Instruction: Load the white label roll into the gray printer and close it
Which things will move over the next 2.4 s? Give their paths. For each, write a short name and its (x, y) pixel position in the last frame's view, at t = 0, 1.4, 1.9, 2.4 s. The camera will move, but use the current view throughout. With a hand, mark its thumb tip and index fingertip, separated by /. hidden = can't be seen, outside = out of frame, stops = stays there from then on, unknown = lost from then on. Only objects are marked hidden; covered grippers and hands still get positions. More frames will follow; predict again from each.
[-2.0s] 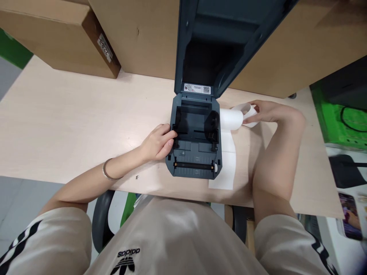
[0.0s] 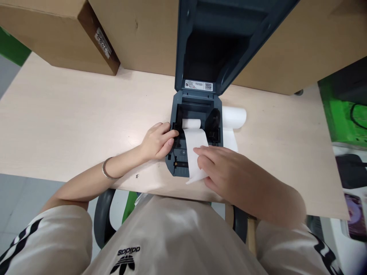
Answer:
gray printer's hinged lid: (221, 40) (223, 39) (248, 64) (203, 132)
left hand: (173, 140)/(179, 137) (184, 186)/(183, 192) (184, 186)/(184, 187) (183, 179)/(189, 186)
right hand: (211, 167)/(202, 168) (267, 55)/(234, 47) (308, 39)/(249, 51) (217, 157)/(198, 110)

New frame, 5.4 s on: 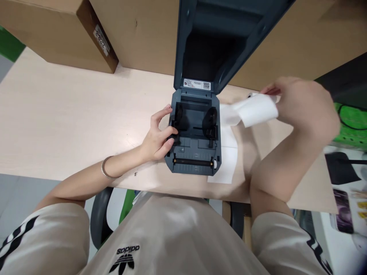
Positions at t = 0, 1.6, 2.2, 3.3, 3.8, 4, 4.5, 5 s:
gray printer's hinged lid: (219, 40) (219, 40) (219, 40) (219, 40) (229, 35) (241, 83) (200, 129) (200, 129)
small white paper roll: (256, 110) (245, 116) stops
large white label roll: (229, 116) (267, 149) (194, 117) stops
left hand: (172, 143)/(178, 135) (171, 140)/(176, 134) (171, 139)/(176, 132) (171, 165)/(182, 155) (161, 184)/(168, 175) (160, 175)/(165, 157) (165, 185)/(182, 164) (174, 176)/(182, 164)
right hand: (255, 105)/(264, 99) (257, 172)/(247, 129) (194, 129)/(191, 109) (245, 106)/(240, 114) (319, 47)/(254, 27) (279, 61)/(237, 62) (215, 153)/(231, 131) (209, 162)/(224, 141)

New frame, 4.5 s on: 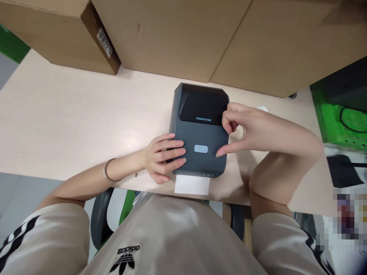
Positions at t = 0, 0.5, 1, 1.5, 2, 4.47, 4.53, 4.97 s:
gray printer's hinged lid: (201, 130) (200, 130) (200, 130) (223, 39) stops
small white paper roll: (245, 118) (245, 118) (245, 118) (245, 118) (245, 118) (245, 118) (245, 118) (254, 119)
large white label roll: (192, 184) (192, 184) (192, 184) (192, 184) (192, 184) (231, 114) stops
left hand: (165, 186)/(183, 165) (175, 177)/(183, 165) (172, 177)/(166, 152) (170, 157)/(178, 147) unknown
right hand: (215, 154)/(231, 133) (209, 163)/(224, 142) (215, 175)/(202, 144) unknown

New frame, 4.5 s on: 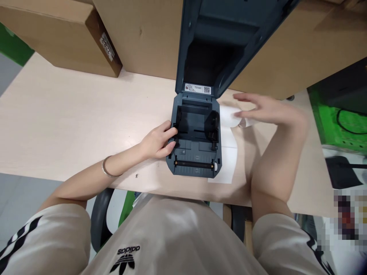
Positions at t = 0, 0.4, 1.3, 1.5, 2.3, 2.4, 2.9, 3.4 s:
small white paper roll: (247, 122) (252, 121) (197, 127) (192, 128) (195, 130) stops
left hand: (176, 143)/(176, 139) (176, 143)/(175, 139) (176, 143)/(176, 139) (176, 143)/(176, 139) (176, 143)/(179, 137) (176, 143)/(180, 135) (176, 144)/(182, 135) (176, 143)/(185, 131)
right hand: (235, 112)/(233, 98) (250, 119)/(241, 113) (203, 124)/(194, 126) (205, 127)/(200, 130) unknown

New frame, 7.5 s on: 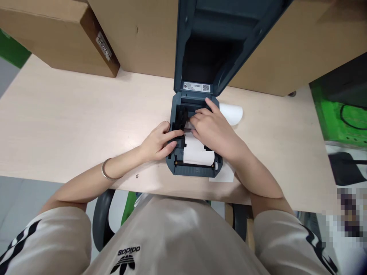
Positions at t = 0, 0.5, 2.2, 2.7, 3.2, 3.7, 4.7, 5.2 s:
gray printer's hinged lid: (219, 42) (219, 42) (219, 42) (219, 42) (219, 42) (219, 42) (219, 45) (246, 41)
small white paper roll: (192, 131) hidden (245, 116) stops
large white label roll: (231, 115) (231, 115) hidden (195, 122) stops
left hand: (176, 143)/(185, 134) (176, 141)/(175, 140) (175, 141)/(175, 141) (175, 142)/(175, 141) (175, 142)/(175, 140) (175, 142)/(177, 139) (173, 193)/(186, 174) (166, 164)/(168, 146)

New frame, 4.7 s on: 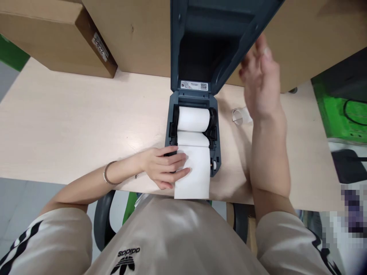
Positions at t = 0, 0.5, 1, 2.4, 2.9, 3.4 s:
gray printer's hinged lid: (214, 42) (241, 36) (200, 129) (197, 128) (211, 95) (241, 25)
left hand: (172, 193)/(184, 173) (164, 164)/(167, 146) unknown
right hand: (241, 66)/(255, 19) (294, 41)/(245, 24) (219, 153)/(212, 87) (204, 168)/(177, 146) unknown

